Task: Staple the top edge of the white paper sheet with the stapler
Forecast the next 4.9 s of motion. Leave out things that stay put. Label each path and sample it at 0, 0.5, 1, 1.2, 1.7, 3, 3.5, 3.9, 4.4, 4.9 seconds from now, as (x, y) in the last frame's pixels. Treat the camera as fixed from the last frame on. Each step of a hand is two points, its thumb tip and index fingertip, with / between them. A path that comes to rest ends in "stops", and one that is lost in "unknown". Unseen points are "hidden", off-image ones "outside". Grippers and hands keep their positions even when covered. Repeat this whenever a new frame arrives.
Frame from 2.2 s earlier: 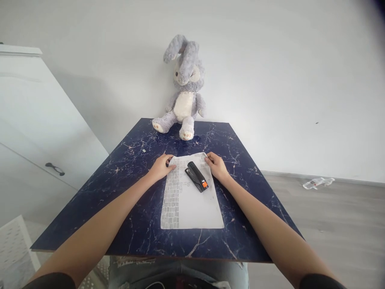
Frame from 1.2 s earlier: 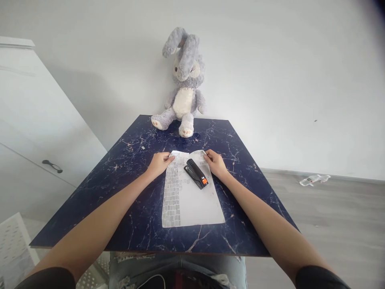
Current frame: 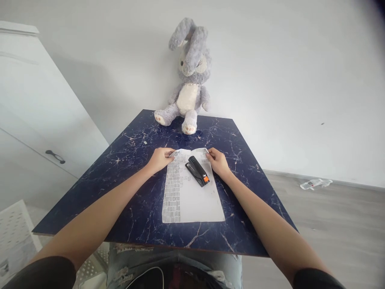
white printed paper sheet: (192, 187) (192, 187) (192, 187) (188, 187) (183, 182) stops
black and orange stapler: (197, 171) (197, 171) (197, 171) (193, 167) (189, 164) (192, 161) (187, 161) (188, 160) (194, 162) (195, 165)
left hand: (177, 158)/(178, 153) (178, 155)/(177, 152) (174, 153)/(172, 154) (173, 153)/(172, 154) (176, 154)/(182, 151) (177, 150)/(177, 146) (180, 155)/(178, 152) (179, 156)/(179, 153) (169, 143)/(170, 140) (185, 167)/(186, 161)
right hand: (207, 154)/(208, 156) (206, 157)/(205, 153) (200, 156)/(203, 159) (191, 173)/(192, 167) (193, 167)/(185, 157) (198, 164)/(191, 157) (193, 167)/(182, 163) (195, 166)/(184, 162) (194, 168)/(194, 161) (191, 165)/(192, 161)

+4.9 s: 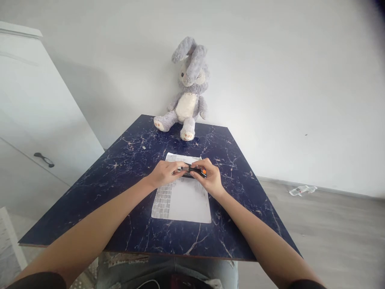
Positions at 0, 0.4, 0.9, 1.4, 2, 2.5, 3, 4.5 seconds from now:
small strip of staples: hidden hidden (185, 196) (184, 195) (216, 156) (221, 159) hidden hidden
left hand: (185, 172)/(185, 167) (186, 174)/(186, 170) (181, 166)/(182, 164) (179, 164)/(180, 164) (138, 147)/(142, 143) (147, 149)/(149, 149) (170, 151)/(171, 149) (180, 172)/(179, 169)
right hand: (191, 171)/(192, 167) (190, 171)/(191, 168) (194, 169)/(191, 169) (187, 198)/(183, 198) (218, 155)/(218, 156) (224, 157)/(223, 159) (223, 159)/(222, 158) (209, 162)/(207, 165)

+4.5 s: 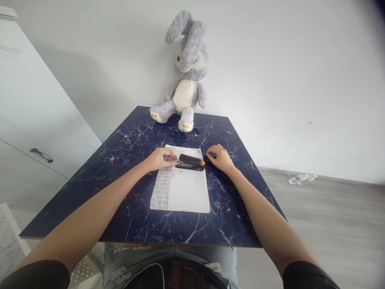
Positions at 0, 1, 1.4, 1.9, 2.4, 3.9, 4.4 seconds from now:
white printed paper sheet: (180, 179) (180, 179) (180, 179) (180, 179) (180, 179) (174, 190) (179, 191)
black and orange stapler: (191, 162) (191, 162) (190, 162) (191, 163) (189, 162) (206, 157) (206, 157)
left hand: (178, 164)/(177, 161) (166, 163)/(167, 159) (173, 162)/(172, 160) (179, 164)/(178, 165) (177, 158)/(178, 159) (184, 174)/(196, 165) (187, 175)/(199, 168)
right hand: (208, 153)/(206, 156) (207, 154)/(205, 156) (202, 170)/(201, 165) (202, 170)/(201, 165) (189, 168)/(188, 155) (204, 161)/(204, 157) (206, 159)/(201, 153)

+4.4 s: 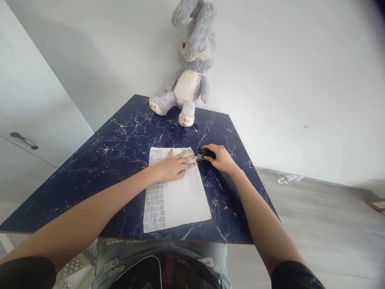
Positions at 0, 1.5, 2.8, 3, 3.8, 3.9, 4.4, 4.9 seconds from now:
black and orange stapler: (206, 154) (200, 157) (195, 157) (196, 157) (212, 152) (213, 151) (223, 153) (223, 153)
right hand: (206, 156)/(201, 149) (201, 146)/(201, 157) (197, 149)/(196, 157) (193, 151)/(195, 155) (215, 141)/(214, 145) (213, 142)/(211, 144) (193, 156)/(190, 154) (196, 153)/(194, 152)

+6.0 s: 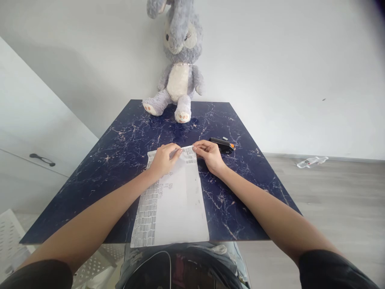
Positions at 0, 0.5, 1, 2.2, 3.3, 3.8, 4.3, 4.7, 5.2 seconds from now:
white printed paper sheet: (172, 195) (172, 195) (172, 195) (172, 196) (188, 180) (189, 178) (186, 178) stops
left hand: (182, 150)/(182, 153) (181, 149)/(181, 153) (181, 149)/(180, 155) (181, 149)/(180, 154) (171, 141)/(164, 132) (171, 147)/(171, 142) (171, 146)/(170, 141) (170, 146)/(166, 140) (169, 143)/(168, 137)
right hand: (193, 148)/(193, 147) (187, 157)/(184, 155) (189, 152)/(185, 155) (190, 151)/(188, 156) (199, 143)/(198, 142) (204, 140)/(204, 143) stops

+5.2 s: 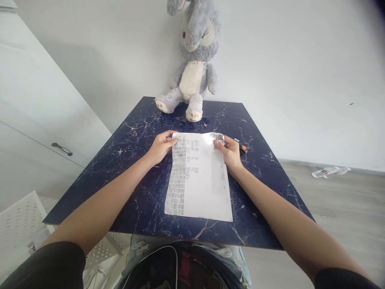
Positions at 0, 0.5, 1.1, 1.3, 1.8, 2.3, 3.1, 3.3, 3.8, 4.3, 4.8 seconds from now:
white printed paper sheet: (198, 176) (198, 175) (197, 175) (197, 175) (198, 175) (199, 176) (202, 176) (201, 176) (199, 172) (199, 164) (200, 165)
left hand: (180, 140)/(180, 135) (179, 141)/(175, 136) (179, 141)/(175, 136) (180, 140)/(177, 137) (183, 144)/(180, 138) (184, 144)/(182, 137) (185, 151)/(186, 145) (187, 153)/(188, 147) (184, 147)/(185, 144) (178, 144)/(179, 142) (180, 143)/(180, 135)
right hand: (216, 140)/(214, 141) (216, 140)/(215, 142) (216, 140)/(215, 142) (215, 141)/(215, 142) (215, 141)/(215, 144) (215, 141)/(215, 143) (217, 139)/(217, 142) (217, 139)/(217, 143) (218, 140)/(218, 139) (210, 153)/(211, 159) (218, 153)/(210, 157)

